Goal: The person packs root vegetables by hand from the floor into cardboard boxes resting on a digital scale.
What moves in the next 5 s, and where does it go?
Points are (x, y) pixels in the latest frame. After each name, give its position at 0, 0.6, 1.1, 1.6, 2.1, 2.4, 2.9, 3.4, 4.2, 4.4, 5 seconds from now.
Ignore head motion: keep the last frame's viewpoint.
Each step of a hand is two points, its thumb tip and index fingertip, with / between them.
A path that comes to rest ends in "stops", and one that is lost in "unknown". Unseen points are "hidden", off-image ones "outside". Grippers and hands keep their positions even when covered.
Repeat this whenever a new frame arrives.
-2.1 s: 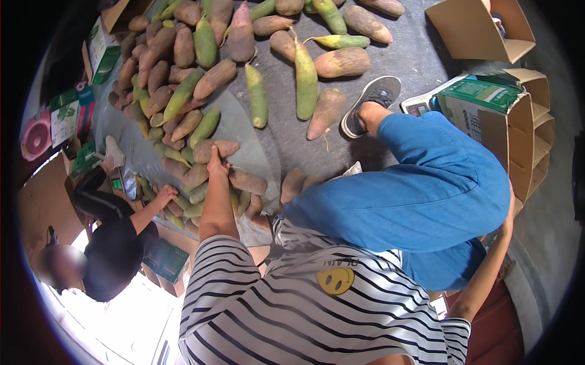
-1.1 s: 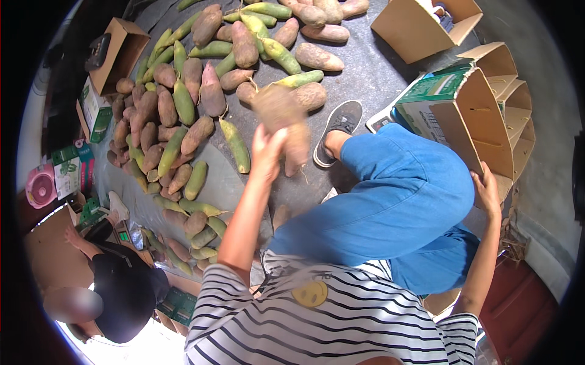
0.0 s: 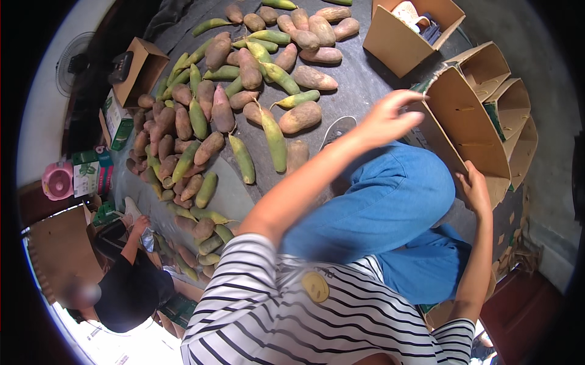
purplish-brown root vegetable: (249, 232) (249, 232) (250, 233) (252, 234) (245, 232) (256, 222) (255, 155) stops
small brown root vegetable: (280, 227) (280, 227) (280, 227) (280, 227) (280, 227) (280, 227) (279, 227) (267, 201) (452, 128) hidden hidden
green printed cardboard box: (462, 128) (450, 129) (447, 127) (445, 126) (444, 125) (447, 127) (447, 125) (445, 129) (454, 124) stops
left hand: (419, 119)/(423, 99) (193, 150)/(223, 137) (274, 165)/(272, 178) (254, 235)/(250, 232) (258, 239)/(259, 223) (258, 232)/(253, 218) (285, 220)/(274, 214) (272, 197)/(266, 192) (451, 118)/(439, 88) (358, 129)/(349, 112) (285, 141)/(268, 136)
right hand: (459, 174)/(464, 169) (459, 173)/(463, 167) (461, 172)/(465, 164) (468, 167)/(463, 161) (476, 162)/(467, 161) (472, 172)/(472, 160) (472, 173)/(473, 159) (468, 171)/(471, 160) (460, 170)/(463, 164) stops

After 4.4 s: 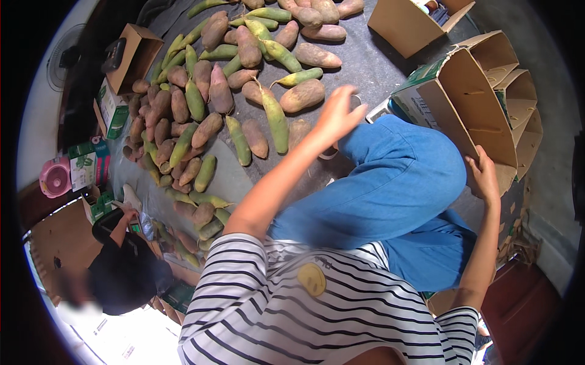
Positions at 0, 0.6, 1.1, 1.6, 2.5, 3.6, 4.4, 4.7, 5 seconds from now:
purplish-brown root vegetable: (256, 138) (256, 138) (256, 138) (256, 138) (256, 138) (256, 138) (258, 136) (275, 129) (370, 70)
large yellow-green radish: (275, 120) (275, 116) (286, 87) (485, 128) (465, 124) stops
tapered pink root vegetable: (299, 133) (299, 133) (299, 133) (299, 133) (292, 134) (453, 119) stops
green printed cardboard box: (462, 109) (459, 108) (467, 122) (469, 117) (454, 108) (470, 117) (464, 116) (470, 121) (471, 123)
left hand: (365, 108)/(355, 90) (286, 120)/(268, 116) (310, 98)/(294, 83) (473, 119)/(484, 92) (302, 141)/(280, 134) (424, 104)/(427, 78) (270, 139)/(256, 144) (283, 131)/(277, 133) (379, 103)/(372, 67)

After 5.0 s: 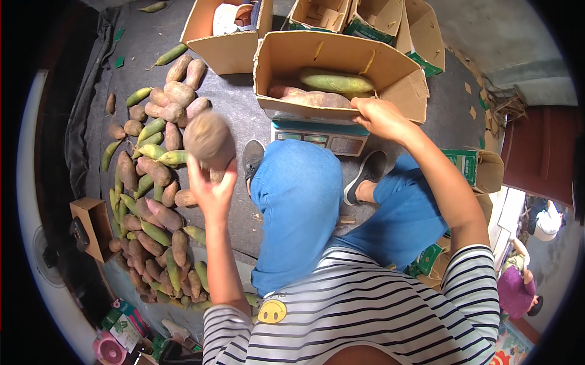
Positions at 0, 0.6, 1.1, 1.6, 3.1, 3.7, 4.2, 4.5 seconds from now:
slender green radish: (196, 235) (196, 235) (196, 235) (204, 239) (219, 142) (346, 90) stops
purplish-brown root vegetable: (210, 141) (301, 81) stops
green printed cardboard box: (338, 80) (335, 82) (322, 87) (320, 83) (333, 82) (332, 81) (322, 85) (320, 83)
left hand: (233, 160)/(206, 141) (246, 186)/(238, 175) (193, 217)/(195, 215) (200, 230)/(198, 232) (225, 196)/(207, 173) (247, 172)/(247, 168) (228, 200)/(228, 201) (201, 192)/(202, 203)

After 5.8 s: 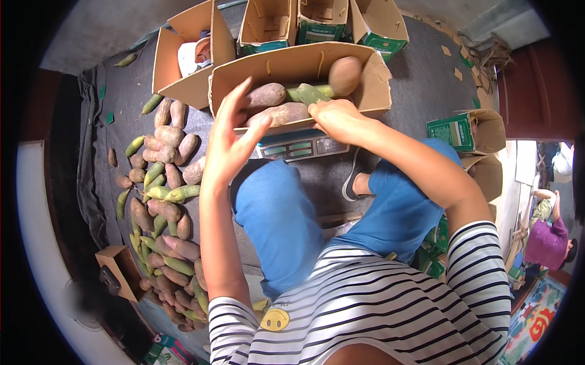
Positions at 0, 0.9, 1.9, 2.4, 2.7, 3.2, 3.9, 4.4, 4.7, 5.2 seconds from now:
oval reddish-tan root vegetable: (345, 76) (345, 76) (345, 76) (345, 76) (345, 76) (345, 76) (348, 96) (345, 98) (335, 90) (341, 89)
green printed cardboard box: (300, 89) (288, 96) (290, 92) (291, 91) (285, 94) (288, 101) (311, 137) (297, 90) stops
left hand: (269, 118)/(253, 81) (161, 268)/(168, 247) (249, 218)/(248, 211) (258, 215)/(257, 208) (258, 215)/(257, 209) (239, 217)/(233, 211) (241, 143)/(189, 90) (311, 118)/(304, 103) (311, 128)/(312, 122) (298, 111)/(287, 98)

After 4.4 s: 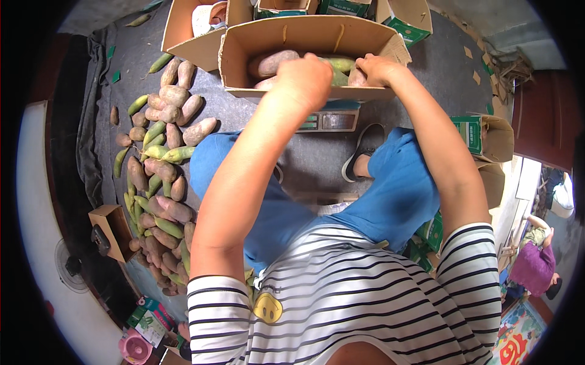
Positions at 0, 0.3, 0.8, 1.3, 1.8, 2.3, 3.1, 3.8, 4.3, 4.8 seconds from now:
oval reddish-tan root vegetable: (358, 76) (350, 66) (356, 66) (351, 60) (351, 65) (359, 66) stops
green printed cardboard box: (311, 59) (310, 60) (306, 62) (310, 61) (314, 59) (334, 59) (341, 63) (320, 59) (329, 58) (331, 55)
left hand: (321, 89)/(316, 73) (319, 99)/(322, 93) (309, 80)/(299, 65) (313, 93)/(308, 73) (308, 95)/(306, 85) (310, 96)/(315, 84) (307, 91)/(312, 79) (234, 47)/(210, 42) (227, 54)/(218, 58) (220, 56)/(215, 62)
right hand: (365, 88)/(362, 68) (362, 42)/(368, 40) (359, 56)/(362, 51) (342, 76)/(356, 72) (346, 61)/(356, 57) (458, 105)/(455, 102) (462, 214)/(457, 216) (431, 84)/(428, 85) (394, 67)/(399, 80) (392, 65)/(394, 72)

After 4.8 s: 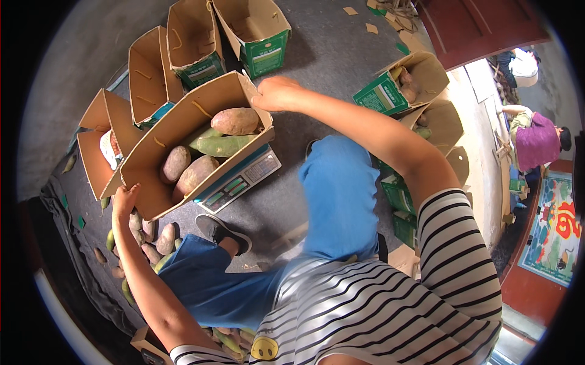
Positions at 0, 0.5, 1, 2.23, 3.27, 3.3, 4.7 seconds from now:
green printed cardboard box: (195, 146) (252, 97) (356, 54) (366, 37) (366, 37) (366, 37) hidden
green printed cardboard box: (256, 33) (256, 33) (256, 33) (251, 28) (300, 83) (287, 83) (153, 220)
left hand: (136, 183)/(137, 188) (170, 149)/(165, 161) (312, 99)/(313, 110) (258, 211)/(253, 193) (251, 219)/(246, 210) (250, 219)/(246, 209) (272, 204)/(266, 193)
right hand: (259, 100)/(268, 101) (319, 57)/(328, 63) (396, 27)/(401, 28) (271, 47)/(265, 35) (328, 107)/(325, 95) (327, 107)/(322, 94) (163, 198)/(135, 191)

